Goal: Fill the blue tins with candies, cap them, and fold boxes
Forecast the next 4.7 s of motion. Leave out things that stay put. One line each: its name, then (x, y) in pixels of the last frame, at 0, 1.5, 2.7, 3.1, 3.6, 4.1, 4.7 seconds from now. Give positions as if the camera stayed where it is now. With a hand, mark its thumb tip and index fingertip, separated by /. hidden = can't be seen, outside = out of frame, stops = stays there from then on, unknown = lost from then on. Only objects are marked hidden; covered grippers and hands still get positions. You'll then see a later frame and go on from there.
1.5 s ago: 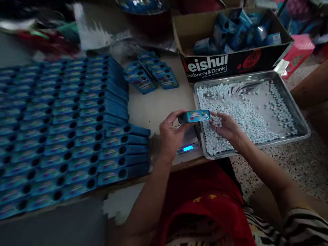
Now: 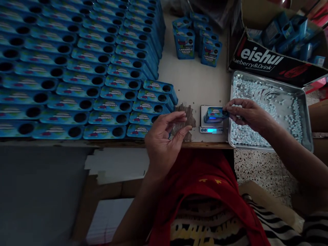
blue candy tin: (216, 114) (181, 57) hidden (160, 78) stops
blue candy tin: (211, 53) (209, 48) (217, 114) stops
left hand: (192, 126)/(184, 115) (183, 65)/(186, 52) (188, 102)/(195, 79) (198, 109)/(206, 91) (204, 122)/(207, 102) stops
right hand: (225, 108)/(225, 110) (219, 51)/(218, 52) (256, 109)/(252, 102) (242, 124)/(242, 117) (243, 125)/(240, 124) (241, 118)/(241, 117) (239, 104)/(237, 103)

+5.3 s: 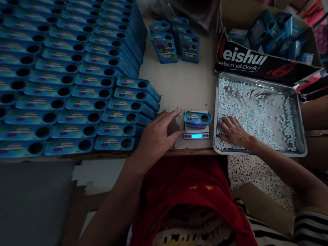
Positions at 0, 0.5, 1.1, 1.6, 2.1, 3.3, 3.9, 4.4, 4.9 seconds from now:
blue candy tin: (197, 120) (197, 120) (197, 118) (231, 111) (238, 117) (197, 115) stops
left hand: (183, 128)/(183, 111) (184, 129)/(183, 108) (201, 124)/(195, 109) (234, 119)/(230, 106) (240, 123)/(239, 112) (197, 123)/(188, 105) (181, 115)/(175, 106) (181, 116)/(175, 104) (199, 121)/(190, 109)
right hand: (218, 134)/(218, 126) (246, 110)/(242, 117) (254, 104)/(236, 112) (284, 83)/(266, 93) (278, 86)/(265, 99) (239, 110)/(238, 111) (231, 106)/(232, 105) (225, 102)/(227, 103) (225, 113)/(229, 110)

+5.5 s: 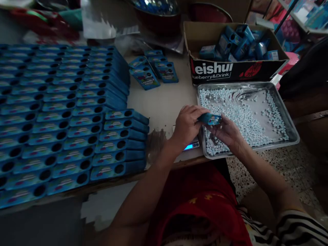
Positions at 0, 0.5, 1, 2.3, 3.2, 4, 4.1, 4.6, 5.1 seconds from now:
blue candy tin: (209, 120) (180, 131) (173, 134) (185, 123) (180, 129) (178, 131) (178, 131) (178, 131) (185, 129)
left hand: (204, 117)/(210, 112) (184, 136)/(173, 127) (165, 138)/(152, 125) (184, 126)/(185, 119) (180, 135)/(170, 127) (173, 159)/(172, 160) (174, 159)/(173, 159) (164, 152)/(164, 153) (184, 132)/(188, 119)
right hand: (220, 113)/(216, 113) (219, 120)/(216, 118) (226, 135)/(223, 131) (210, 111)/(205, 117) (208, 121)/(206, 120) (206, 122)/(206, 120) (209, 123)/(209, 121) (210, 127)/(211, 125) (221, 120)/(221, 113)

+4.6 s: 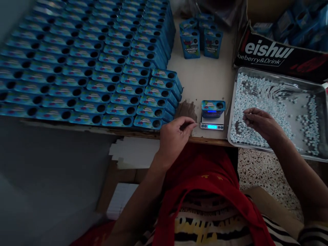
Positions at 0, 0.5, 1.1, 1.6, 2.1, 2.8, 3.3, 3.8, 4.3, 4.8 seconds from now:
blue candy tin: (213, 108) (221, 108) (173, 70) (167, 67) stops
blue candy tin: (190, 44) (190, 44) (190, 44) (192, 46) (214, 108) (217, 109) (217, 109) (217, 109) (217, 109) (224, 108)
left hand: (196, 123)/(196, 124) (217, 111)/(226, 100) (179, 75)/(184, 66) (177, 95)/(185, 82) (180, 93)/(188, 85) (189, 92)/(187, 76) (188, 137)/(196, 127) (201, 129)/(196, 112) (211, 116)/(202, 100) (222, 110)/(226, 102)
right hand: (245, 114)/(244, 114) (256, 112)/(257, 105) (224, 73)/(221, 75) (197, 45)/(197, 47) (220, 112)/(220, 112) (244, 132)/(247, 116) (263, 111)/(263, 115) (255, 114)/(256, 114) (246, 103)/(242, 109) (239, 81)/(236, 88)

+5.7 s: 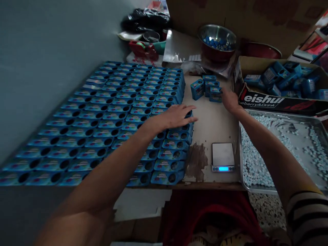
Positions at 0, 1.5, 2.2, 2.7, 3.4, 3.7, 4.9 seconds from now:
blue candy tin: (216, 94) (225, 151) stops
left hand: (195, 118)/(196, 109) (206, 121)/(201, 112) (218, 154)/(213, 139) (220, 162)/(212, 140) (217, 162)/(210, 141) (218, 163)/(213, 146) (214, 162)/(208, 149)
right hand: (222, 94)/(220, 91) (286, 157)/(278, 155) (252, 150)/(251, 148) (235, 151)/(236, 149) (237, 153)/(232, 152) (234, 150)/(229, 152) (250, 151)/(252, 149)

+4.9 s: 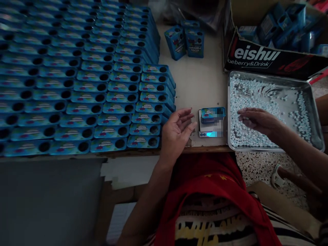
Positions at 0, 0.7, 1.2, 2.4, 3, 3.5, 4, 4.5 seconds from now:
blue candy tin: (213, 115) (217, 114) (159, 40) (159, 63) stops
blue candy tin: (195, 44) (195, 44) (193, 41) (214, 116) (214, 116) (214, 116) (223, 114) (239, 108)
left hand: (197, 123)/(190, 111) (217, 120)/(219, 110) (163, 38)/(169, 24) (175, 103)/(186, 89) (197, 126)/(205, 106) (204, 125)/(203, 106) (218, 118)/(224, 110) (225, 108)/(236, 103)
right hand: (237, 113)/(240, 113) (227, 96)/(223, 96) (199, 39)/(199, 30) (250, 111)/(253, 106) (230, 109)/(234, 104) (220, 111)/(222, 106) (242, 103)/(242, 103) (248, 106)/(244, 108)

